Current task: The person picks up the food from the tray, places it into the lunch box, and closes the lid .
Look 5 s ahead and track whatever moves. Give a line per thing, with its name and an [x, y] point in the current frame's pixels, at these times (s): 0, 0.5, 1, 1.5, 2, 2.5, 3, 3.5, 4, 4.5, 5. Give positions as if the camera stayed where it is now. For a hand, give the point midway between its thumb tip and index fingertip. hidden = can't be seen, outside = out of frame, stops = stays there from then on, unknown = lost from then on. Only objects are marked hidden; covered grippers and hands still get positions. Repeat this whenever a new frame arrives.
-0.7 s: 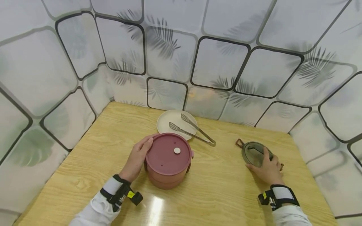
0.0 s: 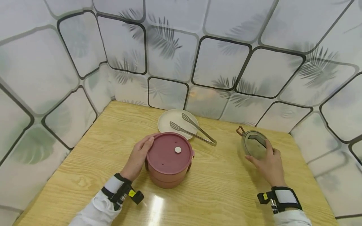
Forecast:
transparent gray lid with handle: [256, 146] [229, 132] [186, 140] [169, 149] stops
left hand: [156, 136] [156, 136] [155, 135] [146, 134] [153, 139] [149, 140] [145, 143] [148, 136] [157, 130] stops
right hand: [256, 148] [230, 137] [190, 147] [172, 155] [169, 156] [186, 144] [190, 144] [191, 143] [186, 135] stops

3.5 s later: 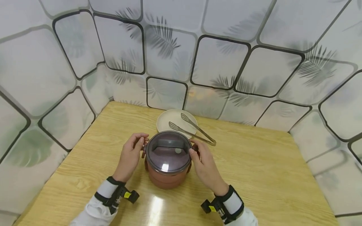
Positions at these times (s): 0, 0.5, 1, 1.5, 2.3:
left hand: [146, 136] [156, 130] stops
right hand: [190, 144] [185, 135] stops

